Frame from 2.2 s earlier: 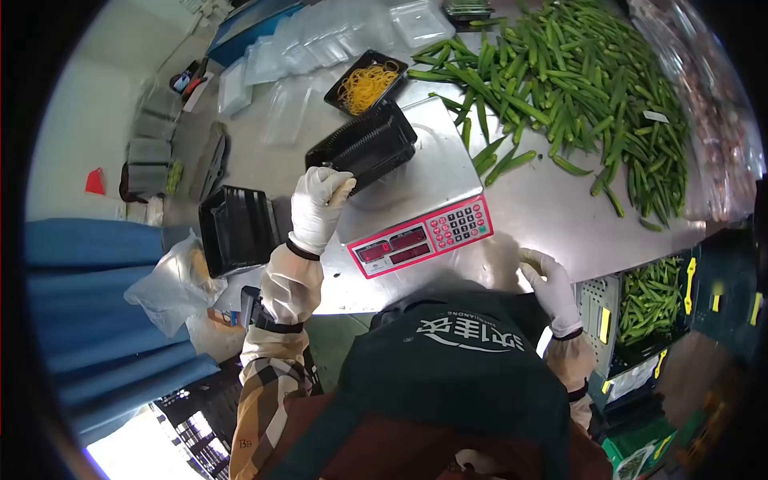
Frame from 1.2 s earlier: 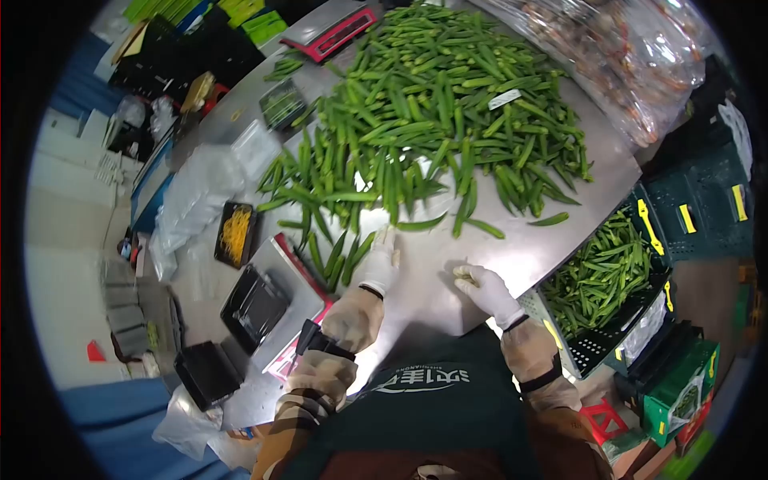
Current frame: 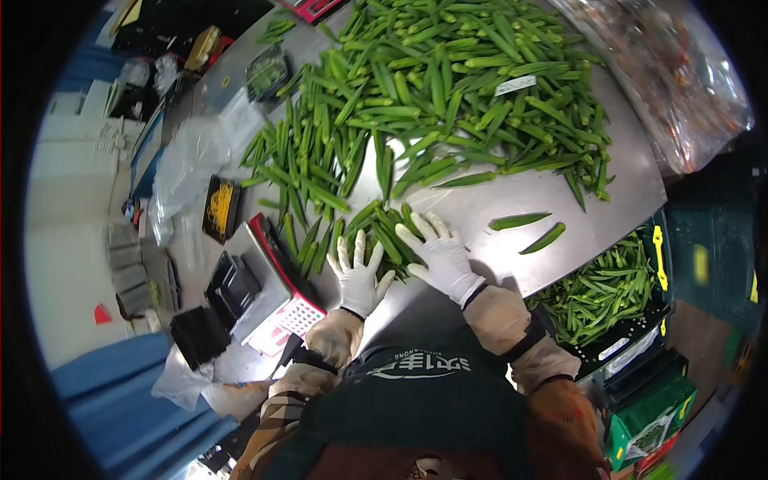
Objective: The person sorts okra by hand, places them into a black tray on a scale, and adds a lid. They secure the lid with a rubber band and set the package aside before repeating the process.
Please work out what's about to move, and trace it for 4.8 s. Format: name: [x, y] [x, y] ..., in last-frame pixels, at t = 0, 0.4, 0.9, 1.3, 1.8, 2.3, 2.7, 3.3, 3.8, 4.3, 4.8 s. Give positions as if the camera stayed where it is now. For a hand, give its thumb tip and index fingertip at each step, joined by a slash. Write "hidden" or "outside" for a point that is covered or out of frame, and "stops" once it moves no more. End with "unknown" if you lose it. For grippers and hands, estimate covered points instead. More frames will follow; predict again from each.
bunch of okra: hidden hidden hidden hidden hidden [360, 288] [379, 307] [392, 310] [394, 311] stops
bunch of okra: hidden hidden hidden hidden hidden [418, 282] [419, 286] [471, 309] [453, 230] [449, 244] [550, 231]
left hand: [392, 275]/[381, 243] [370, 315]/[342, 287] [356, 323]/[337, 308] [382, 322]/[371, 297] [365, 271]/[363, 244] [364, 316]/[359, 307] [383, 318]/[374, 301] [389, 325]/[379, 304] [388, 324]/[379, 304] [389, 324]/[380, 303] [393, 318]/[385, 292]
right hand: [416, 261]/[405, 224] [452, 251]/[450, 219] [406, 267]/[394, 249] [429, 285]/[419, 268] [401, 270]/[381, 241] [430, 300]/[424, 290] [416, 292]/[417, 282] [470, 321]/[470, 297] [446, 234]/[446, 222] [443, 260]/[438, 251] [538, 235]/[556, 230]

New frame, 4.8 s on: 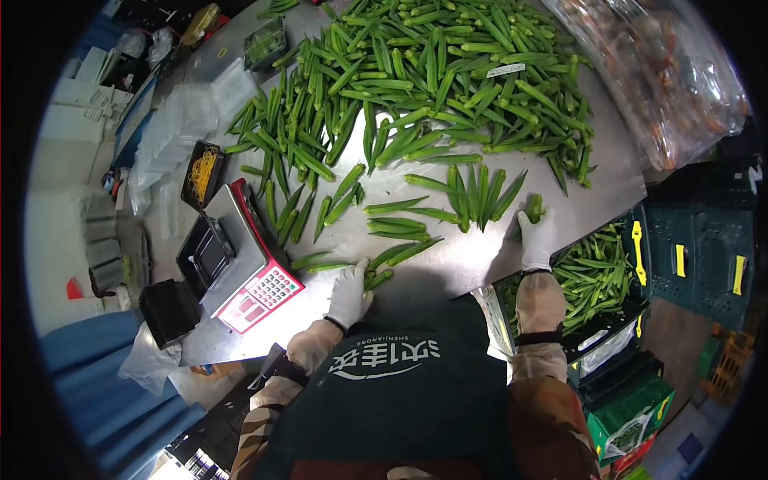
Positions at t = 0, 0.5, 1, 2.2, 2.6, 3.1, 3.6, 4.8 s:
bunch of okra: [377, 278] [398, 230] [359, 227] [418, 261] [336, 278] [323, 256] [280, 274] [186, 263]
bunch of okra: [533, 209] [510, 181] [515, 181] [410, 186] [381, 200] [384, 221] [315, 256] [195, 278]
left hand: [371, 291]/[365, 263] [388, 246]/[391, 230] [363, 244]/[350, 219] [404, 266]/[402, 244] [318, 276]/[320, 266] [333, 267]/[331, 253] [242, 284]/[270, 260] [147, 263]/[156, 243]
right hand: [521, 211]/[539, 209] [501, 192]/[515, 185] [501, 189]/[508, 185] [422, 179]/[421, 170] [398, 197]/[387, 180] [374, 231]/[369, 224] [325, 268]/[313, 255] [202, 252]/[207, 260]

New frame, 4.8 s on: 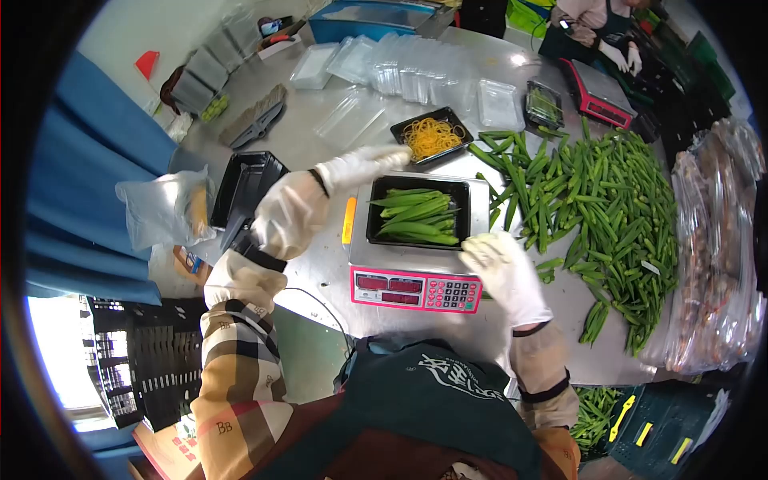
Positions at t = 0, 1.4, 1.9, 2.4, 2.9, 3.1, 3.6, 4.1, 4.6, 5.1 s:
black plastic tray: [418, 212] [418, 212] [418, 212] [418, 212] [418, 212] [418, 212] [418, 212] [418, 212] [435, 219] [431, 211]
bunch of okra: [414, 204] [414, 204] [414, 204] [414, 204] [414, 204] [414, 204] [414, 204] [414, 204] [434, 214] [428, 210]
clear plastic lid: [353, 119] [353, 119] [353, 119] [351, 121] [350, 109] [339, 120] [432, 219] [435, 223] [435, 220] [432, 210]
okra pod: hidden [520, 195] [534, 267] [534, 269] [530, 257] [530, 257] hidden hidden hidden hidden
left hand: [401, 161]/[408, 153] [326, 189]/[308, 169] [327, 129]/[322, 120] [353, 142]/[350, 143] [320, 113]/[319, 111] [322, 139]/[320, 134] [388, 175]/[396, 187] [398, 200]/[392, 170] [398, 189]/[400, 168] [395, 228]/[385, 209]
right hand: [506, 234]/[480, 236] [525, 213]/[527, 205] [529, 277]/[533, 272] [529, 281]/[536, 276] [537, 267]/[546, 261] [539, 263]/[546, 255] [504, 211]/[511, 187] [485, 237]/[491, 220] [480, 229]/[489, 210] [471, 238]/[475, 227]

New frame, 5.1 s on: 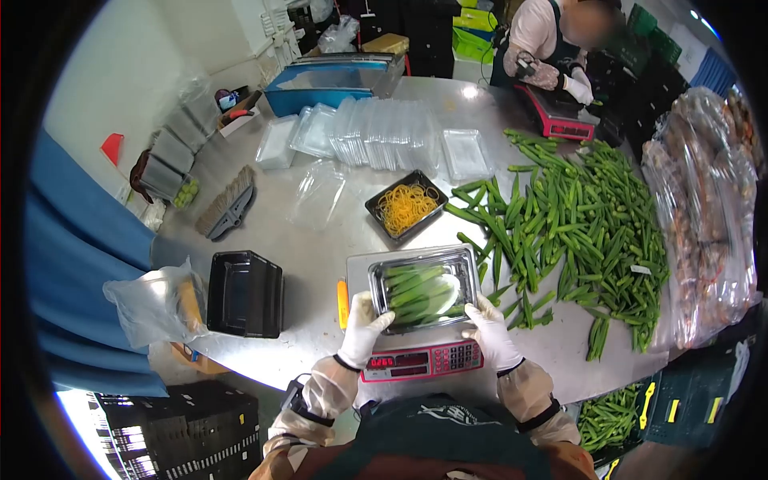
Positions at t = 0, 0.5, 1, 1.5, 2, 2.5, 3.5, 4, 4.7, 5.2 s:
black plastic tray: [424, 290] [383, 286] [320, 252] [352, 259] [390, 291] [432, 348] [481, 328] [516, 185] [500, 144] [500, 144]
bunch of okra: [420, 290] [383, 288] [318, 255] [349, 270] [385, 286] [426, 346] [470, 330] [513, 184] [500, 144] [500, 144]
bunch of okra: [424, 304] [395, 280] hidden hidden hidden [457, 368] [522, 351] [541, 191] [513, 144] [513, 144]
clear plastic lid: [424, 287] [382, 282] [319, 246] [351, 256] [389, 288] [425, 345] [480, 328] [514, 183] [500, 142] [500, 142]
yellow rubber band: hidden hidden hidden [410, 200] [446, 257] [497, 344] [511, 348] hidden hidden hidden
left hand: [393, 315]/[379, 298] [355, 297]/[365, 289] [305, 268]/[320, 250] [327, 280]/[334, 275] [358, 323]/[383, 299] [404, 368]/[444, 349] [495, 336]/[491, 330] [528, 182]/[526, 183] [280, 225]/[259, 215] [226, 290]/[225, 289]
right hand: [467, 307]/[467, 294] [399, 211]/[396, 214] [411, 216]/[414, 217] [411, 204]/[416, 202] [430, 312]/[420, 303] [482, 348]/[478, 344] [570, 407]/[563, 382] [604, 348]/[596, 345] [575, 324]/[567, 322] [548, 343]/[539, 336]

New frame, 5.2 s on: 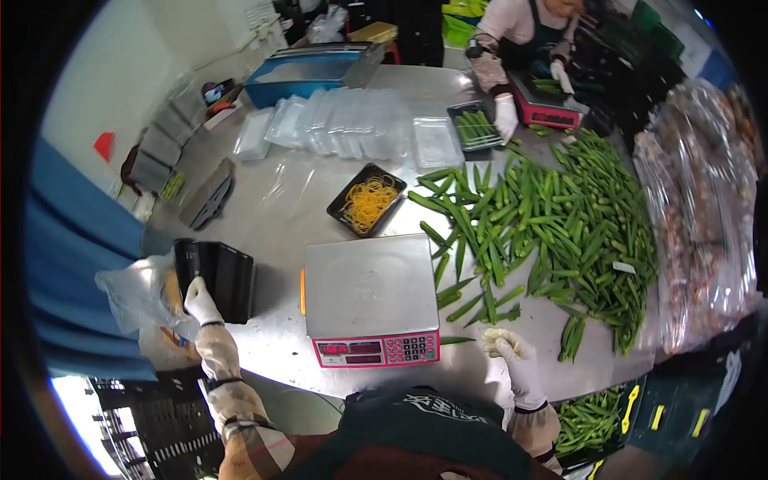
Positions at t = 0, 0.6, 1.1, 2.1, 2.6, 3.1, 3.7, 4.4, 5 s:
black plastic tray: [204, 276] [365, 284] [356, 288] stops
bunch of okra: hidden hidden [480, 279] [478, 311] [487, 317] [478, 241] [501, 281] [508, 262] [516, 287]
bunch of okra: hidden hidden hidden [614, 351] [566, 333] [549, 290] [562, 267] [587, 310] [586, 339]
left hand: [199, 277]/[198, 276] [394, 328]/[405, 302] [488, 295]/[478, 287] [471, 325]/[476, 316] [494, 320]/[491, 322] [489, 251]/[479, 246] [505, 293]/[499, 278] [511, 272]/[505, 254] [518, 301]/[513, 280]
right hand: [498, 343]/[490, 334] [535, 357]/[532, 354] [584, 340]/[586, 337] [613, 354]/[613, 345] [558, 342]/[573, 333] [553, 301]/[561, 286] [566, 279]/[571, 264] [580, 321]/[591, 308] [577, 343]/[585, 333]

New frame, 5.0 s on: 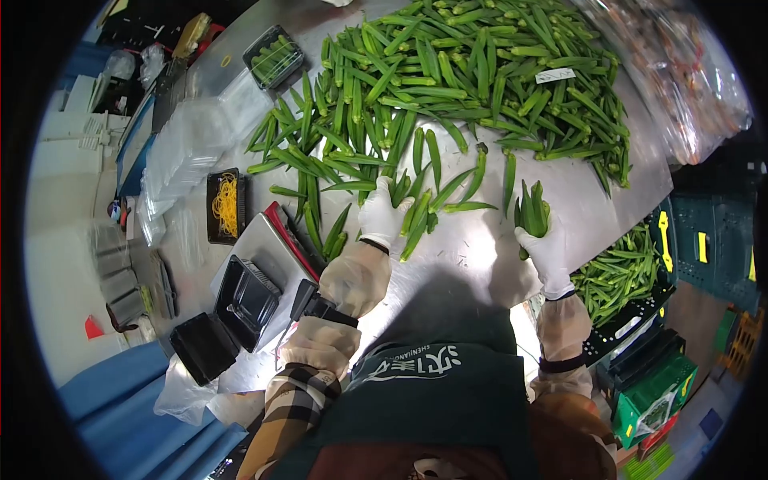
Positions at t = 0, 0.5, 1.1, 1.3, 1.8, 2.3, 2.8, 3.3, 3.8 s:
bunch of okra: [398, 190] [413, 179] [401, 144] [433, 143] [353, 162] [248, 316] [290, 352] [301, 363] [221, 343]
bunch of okra: [532, 214] [449, 236] [537, 186] [484, 206] [500, 219] [352, 266] [340, 302] [317, 353] [226, 345]
left hand: [412, 203]/[389, 184] [424, 194]/[413, 180] [413, 167]/[401, 151] [433, 157]/[417, 143] [376, 179]/[362, 154] [243, 318]/[244, 280] [291, 352]/[293, 316] [257, 346]/[290, 329] [197, 310]/[220, 296]
right hand: [517, 228]/[528, 205] [467, 241]/[468, 233] [523, 202]/[539, 183] [482, 224]/[500, 205] [489, 236]/[501, 209] [358, 248]/[352, 243] [351, 307]/[337, 293] [333, 331]/[318, 329] [227, 336]/[221, 308]

